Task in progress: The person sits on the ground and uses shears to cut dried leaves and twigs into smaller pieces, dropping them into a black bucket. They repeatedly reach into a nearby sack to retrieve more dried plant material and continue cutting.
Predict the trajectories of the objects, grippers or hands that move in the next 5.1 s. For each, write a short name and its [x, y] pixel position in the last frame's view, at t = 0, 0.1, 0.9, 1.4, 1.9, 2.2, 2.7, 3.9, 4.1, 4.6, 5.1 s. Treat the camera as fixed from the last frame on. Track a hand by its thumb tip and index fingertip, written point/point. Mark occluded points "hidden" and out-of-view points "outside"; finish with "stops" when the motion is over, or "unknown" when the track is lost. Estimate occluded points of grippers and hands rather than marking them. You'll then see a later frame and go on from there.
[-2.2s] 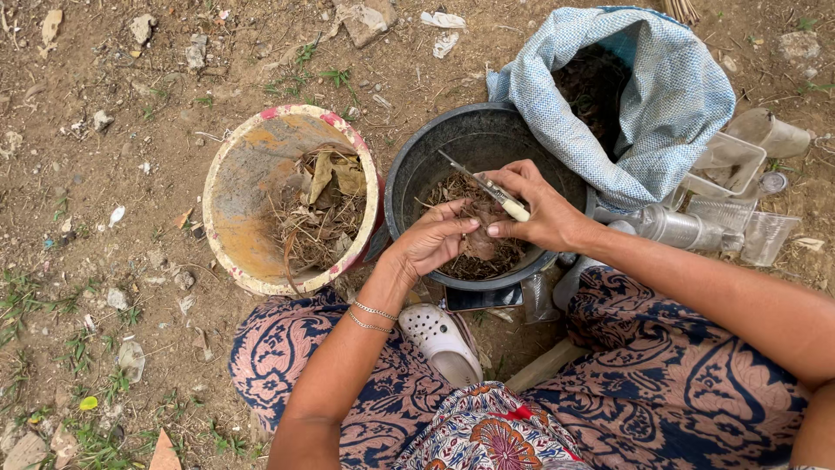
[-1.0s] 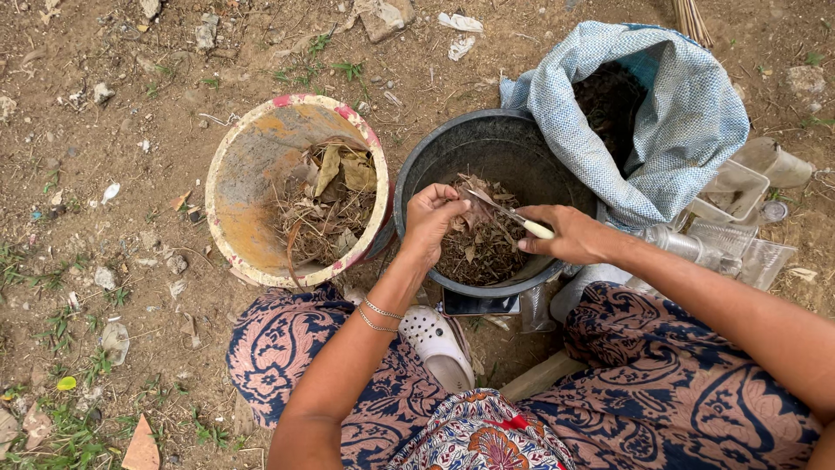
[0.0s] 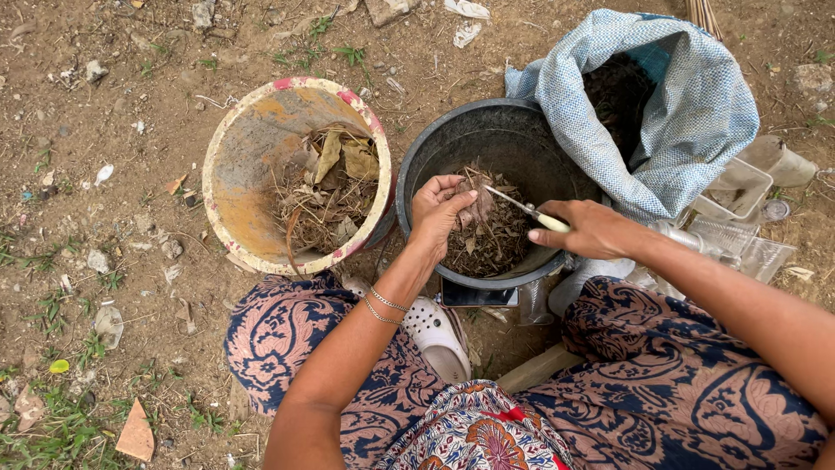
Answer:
bunch of dried brown leaves: [475, 205] [477, 207] [477, 212] [483, 213] [478, 212] [484, 224] [480, 222] [486, 216] stops
left hand: [473, 194]/[464, 180] [476, 199]/[469, 183] [475, 199]/[474, 190] [479, 198]/[478, 191] [474, 196]/[473, 190] [483, 213]/[485, 204] [483, 211]/[483, 202] [483, 204]/[482, 197] stops
right hand: [533, 238]/[544, 208] [526, 232]/[541, 204] [537, 235]/[552, 211] [515, 233]/[537, 228] [527, 237]/[546, 231] [522, 231]/[543, 206] [531, 229]/[555, 215] [524, 234]/[551, 229] stops

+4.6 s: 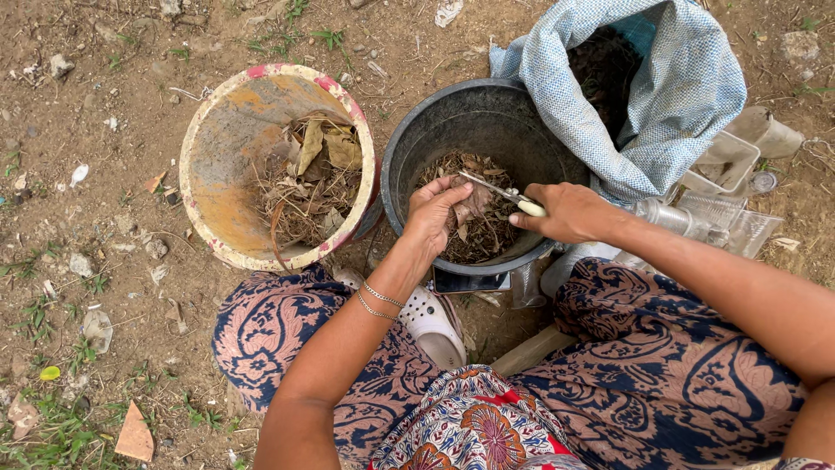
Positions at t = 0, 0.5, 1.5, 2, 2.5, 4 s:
shears with cream handles: [511, 196] [513, 197] [515, 197] [533, 187] [520, 168] [520, 193]
bunch of dried brown leaves: [474, 200] [471, 200] [474, 201] [470, 199] [496, 219] [468, 190]
left hand: [468, 186]/[465, 180] [467, 188]/[463, 181] [469, 188]/[460, 181] [466, 188]/[458, 180] [497, 202]/[494, 198] [463, 177]/[454, 167]
right hand: [513, 220]/[537, 214] [515, 217]/[541, 216] [518, 219]/[543, 214] [528, 209]/[554, 223] [518, 190]/[519, 196] [525, 216]/[548, 202]

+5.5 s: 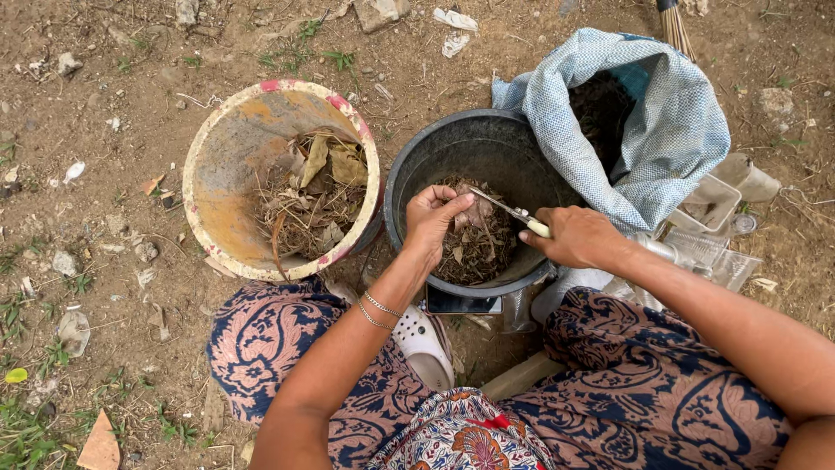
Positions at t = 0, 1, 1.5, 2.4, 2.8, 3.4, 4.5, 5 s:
left hand: [471, 197]/[458, 193] [475, 205]/[462, 190] [479, 209]/[471, 195] [474, 203]/[459, 192] [481, 211]/[471, 200] [483, 212]/[474, 199] [474, 198]/[460, 190] [478, 204]/[465, 195]

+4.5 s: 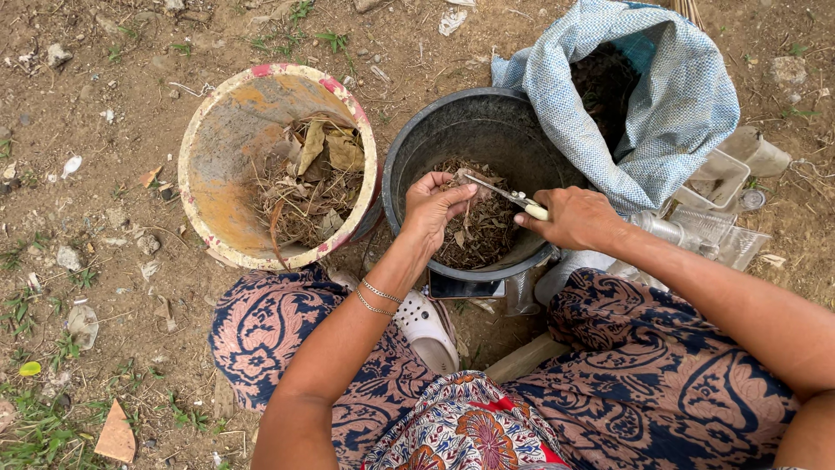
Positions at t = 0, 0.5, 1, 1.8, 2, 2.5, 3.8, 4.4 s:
bunch of dried brown leaves: [470, 187] [476, 191] [469, 188] [455, 185] [460, 186] [459, 186] [461, 187] [450, 180]
left hand: [470, 184]/[456, 176] [474, 191]/[461, 181] [464, 184]/[455, 177] [458, 181]/[444, 173] [463, 184]/[451, 176] [463, 183]/[452, 177] [460, 186]/[449, 181] [449, 176]/[434, 172]

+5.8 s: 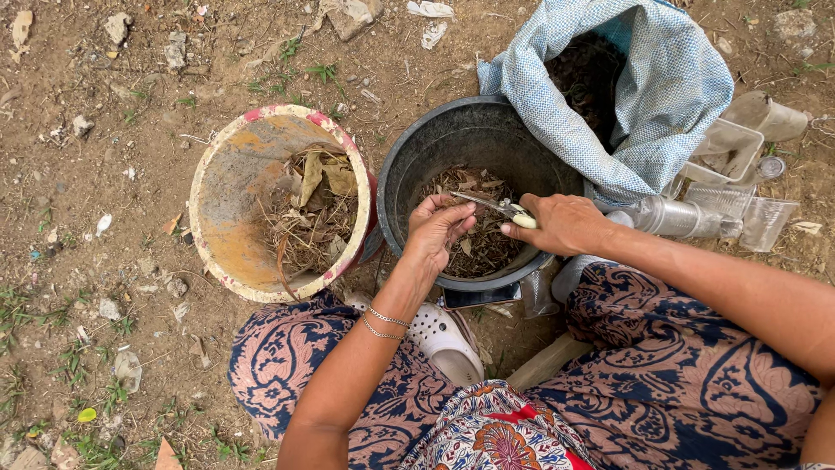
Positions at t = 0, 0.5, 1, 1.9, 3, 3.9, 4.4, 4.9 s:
bunch of dried brown leaves: [459, 206] [460, 201] [453, 197] [449, 196] [455, 184] [450, 189] [462, 193] [457, 196]

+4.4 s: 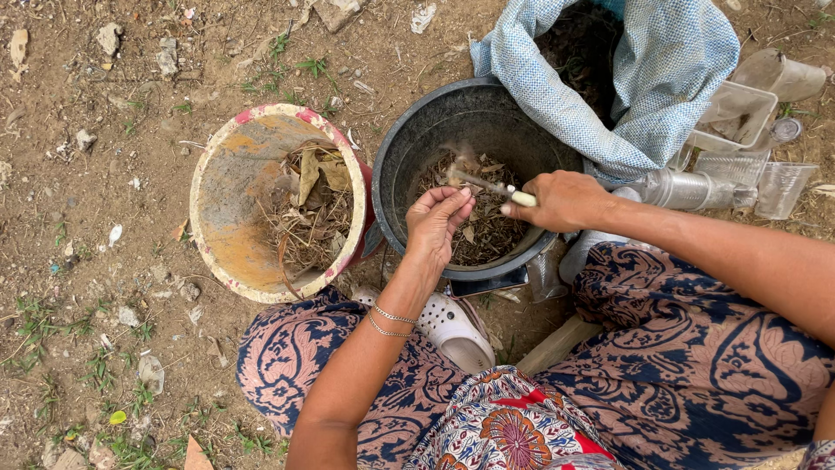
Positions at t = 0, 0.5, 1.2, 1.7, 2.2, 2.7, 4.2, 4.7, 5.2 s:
shears with cream handles: [505, 192] [508, 196] [507, 196] [505, 197] [508, 188] [481, 230] [502, 226] [506, 228] [493, 222]
left hand: [463, 192]/[457, 190] [453, 188]/[447, 184] [458, 191]/[455, 190] [462, 195]/[447, 192] [449, 206]/[442, 193] [532, 110]/[535, 106] [560, 92]/[555, 80] [550, 119]/[549, 105] [576, 70]/[561, 30]
right hand: [504, 215]/[540, 219] [510, 220]/[536, 205] [509, 219]/[546, 219] [510, 221]/[532, 216] [516, 208]/[545, 207] [518, 239]/[505, 211] [537, 240]/[522, 210] [537, 240]/[520, 209] [527, 235]/[514, 205]

